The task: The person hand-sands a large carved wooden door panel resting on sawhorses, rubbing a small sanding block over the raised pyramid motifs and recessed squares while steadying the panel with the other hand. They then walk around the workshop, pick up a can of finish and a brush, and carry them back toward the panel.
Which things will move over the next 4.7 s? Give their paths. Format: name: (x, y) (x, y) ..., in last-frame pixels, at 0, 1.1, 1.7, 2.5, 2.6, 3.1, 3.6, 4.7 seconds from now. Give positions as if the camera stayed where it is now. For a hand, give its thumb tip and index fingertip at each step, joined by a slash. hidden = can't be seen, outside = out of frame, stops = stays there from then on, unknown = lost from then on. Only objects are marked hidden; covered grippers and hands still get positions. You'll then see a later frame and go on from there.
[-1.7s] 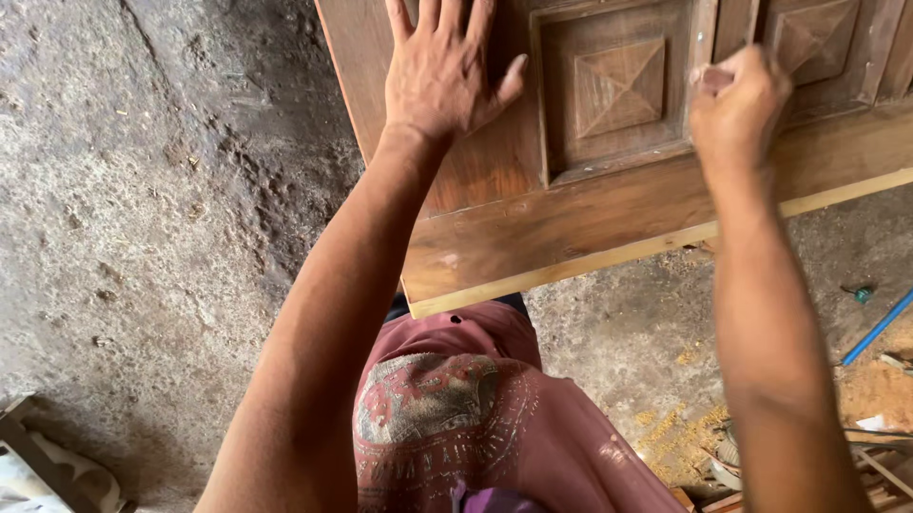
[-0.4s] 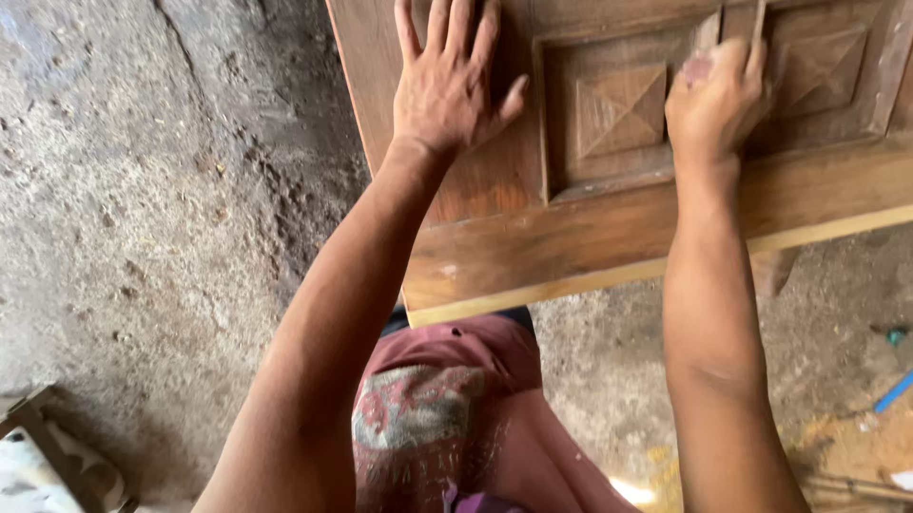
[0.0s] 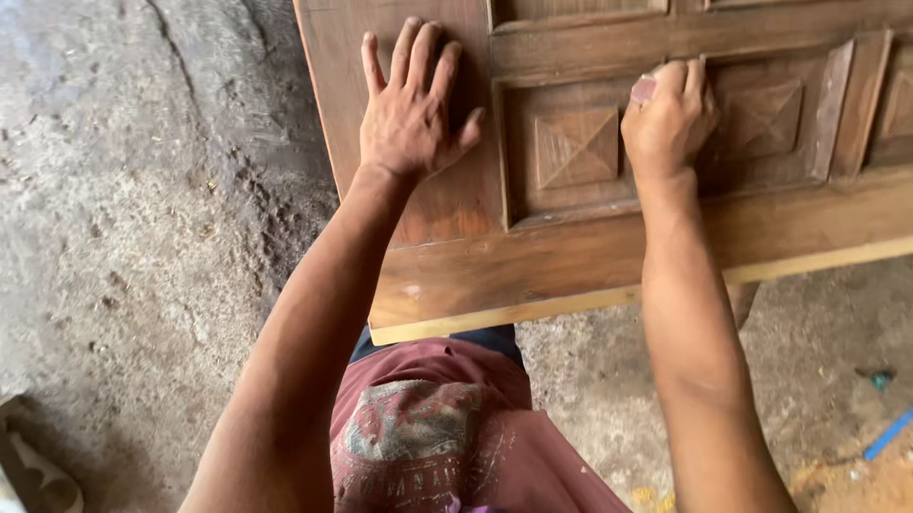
small folded piece of sandpaper: (643, 90) (635, 192) (726, 59) outside outside outside outside outside
left hand: (474, 113)/(447, 42) (464, 95)/(445, 28) (477, 79)/(428, 16) (493, 40)/outside (490, 38)/outside (489, 40)/outside (489, 43)/outside (479, 47)/outside
right hand: (648, 104)/(654, 104) (649, 194)/(632, 196) (702, 59)/(717, 64) outside outside outside outside outside

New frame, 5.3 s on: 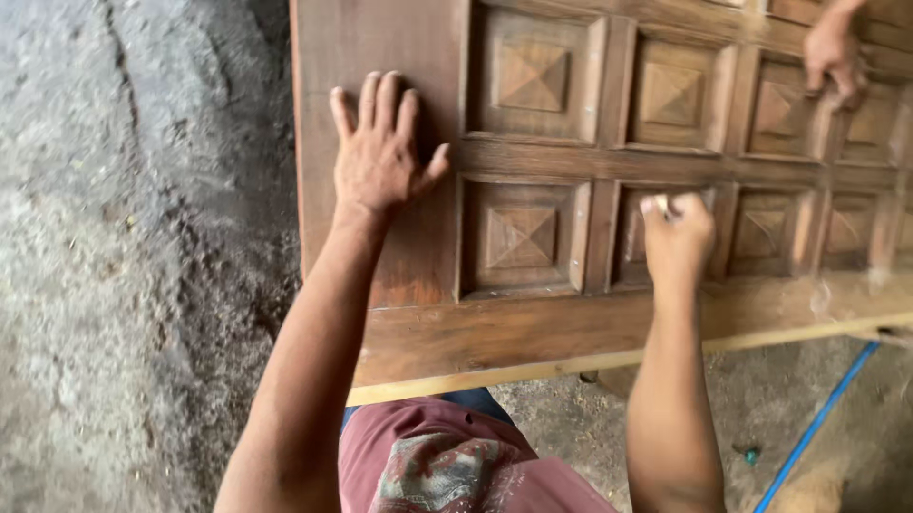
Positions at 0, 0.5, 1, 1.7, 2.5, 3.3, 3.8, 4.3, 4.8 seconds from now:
small folded piece of sandpaper: (663, 205) (605, 461) (686, 496) (727, 470) (747, 229) (607, 7) (631, 11) (607, 8) (651, 18)
left hand: (442, 147)/(403, 92) (423, 167)/(393, 108) (559, 331)/(529, 285) (563, 307)/(524, 274) (608, 207)/(554, 185) (578, 155)/(513, 140) (580, 154)/(513, 137) (584, 160)/(519, 143) (597, 163)/(533, 146)
right hand: (645, 203)/(657, 211) (596, 455)/(605, 459) (683, 494)/(686, 491) (721, 466)/(729, 464) (730, 226)/(736, 222) outside/(624, 5) outside/(621, 1) outside (623, 5)/outside

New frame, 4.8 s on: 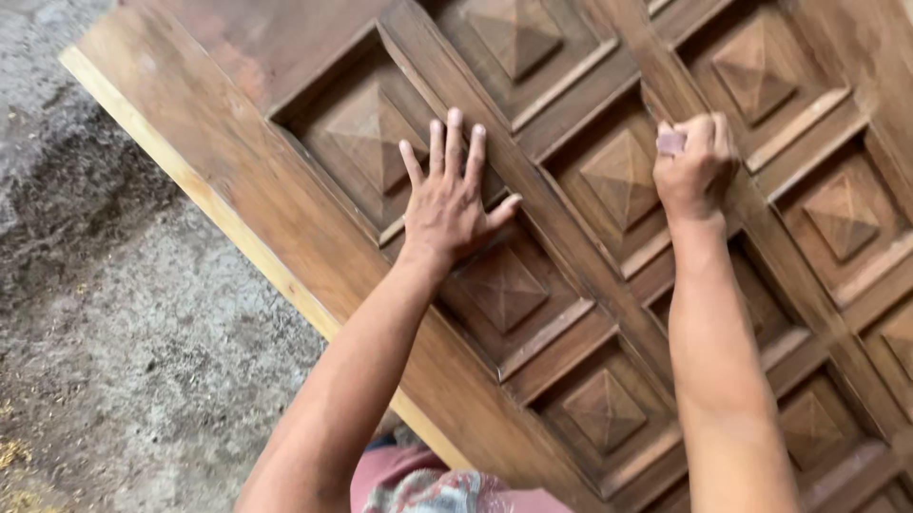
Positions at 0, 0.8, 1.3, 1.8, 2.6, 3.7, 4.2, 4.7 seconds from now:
small folded piece of sandpaper: (671, 141) (643, 114) (654, 133) (790, 167) (708, 200) (715, 205) (726, 206) (641, 292)
right hand: (655, 106)/(673, 115) (660, 109)/(666, 117) (648, 96)/(665, 111) (770, 176)/(765, 177) (727, 198)/(731, 203) (723, 214)/(726, 207) (735, 197)/(730, 200) (666, 280)/(661, 270)

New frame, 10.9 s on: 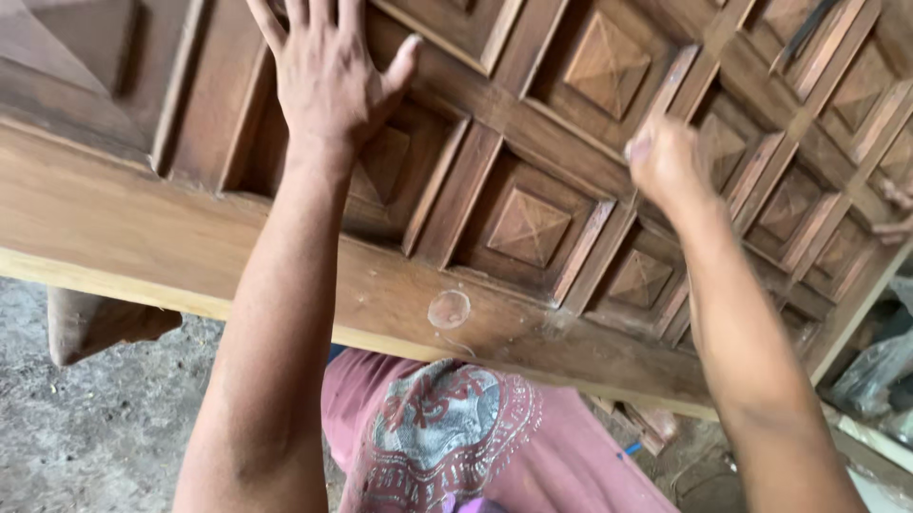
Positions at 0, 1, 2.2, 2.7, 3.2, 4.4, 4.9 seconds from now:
small folded piece of sandpaper: (638, 148) (666, 81) (687, 54) (680, 101) (560, 159) hidden (238, 254)
left hand: (413, 42)/outside (411, 46)/outside (402, 51)/outside (394, 35)/outside (553, 178)/(552, 145) unknown
right hand: (646, 136)/(651, 139) (674, 70)/(693, 64) (699, 37)/(705, 46) (687, 86)/(692, 94) (590, 150)/(583, 151) (632, 155)/(667, 144) (632, 117)/(680, 99)

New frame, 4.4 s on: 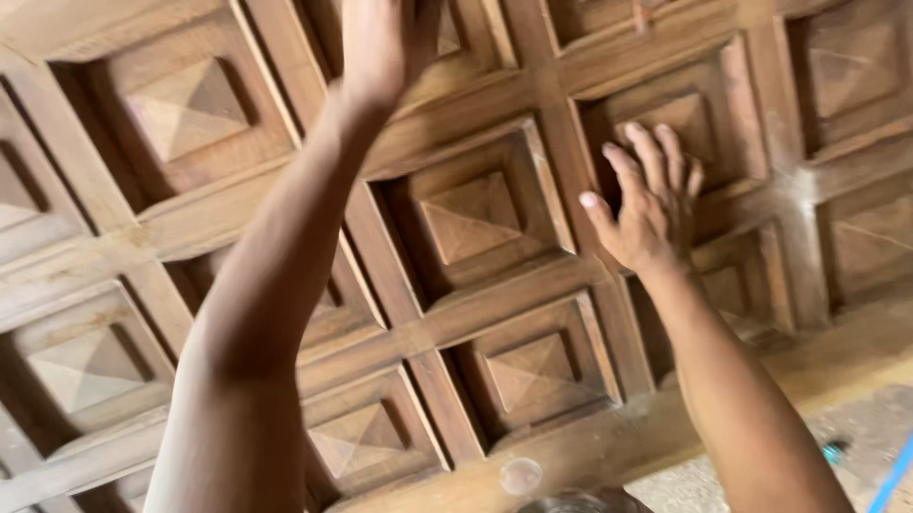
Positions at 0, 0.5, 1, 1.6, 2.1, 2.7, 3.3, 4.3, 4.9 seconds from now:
right hand: (582, 192)/(611, 143) (547, 172)/(576, 114) outside/(315, 511) outside/(218, 493) (240, 510)/(241, 496) outside outside unknown

